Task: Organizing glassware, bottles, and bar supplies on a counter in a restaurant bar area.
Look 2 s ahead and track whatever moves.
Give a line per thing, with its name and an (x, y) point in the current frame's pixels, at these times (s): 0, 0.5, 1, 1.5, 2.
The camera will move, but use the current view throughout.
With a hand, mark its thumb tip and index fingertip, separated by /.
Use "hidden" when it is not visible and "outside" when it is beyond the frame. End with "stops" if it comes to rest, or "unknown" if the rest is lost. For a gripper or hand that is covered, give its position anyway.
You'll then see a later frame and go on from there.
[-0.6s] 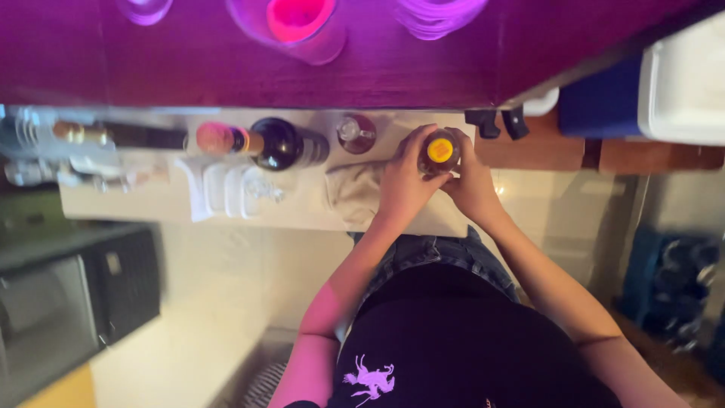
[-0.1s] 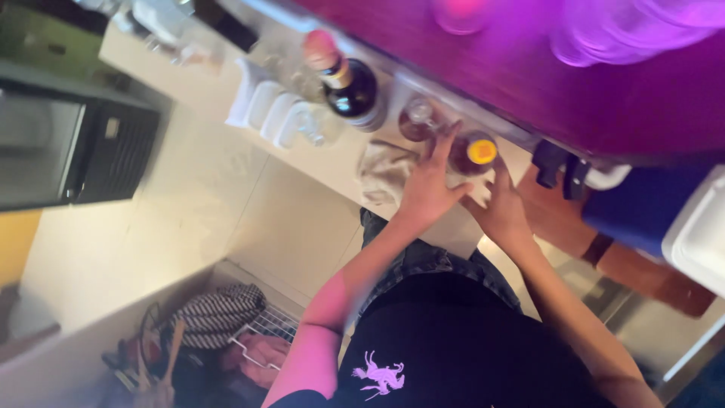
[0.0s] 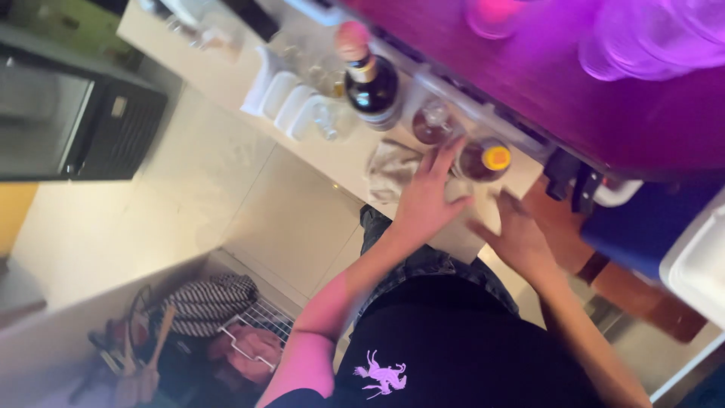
left hand: (471, 201)/(461, 134) (294, 249)/(263, 216) (241, 247)/(223, 215) (162, 245)/(140, 219) (117, 141)/(90, 111)
right hand: (471, 224)/(497, 190) (349, 269)/(336, 233) (293, 231)/(288, 193) (215, 207)/(206, 151) (138, 109)/(136, 49)

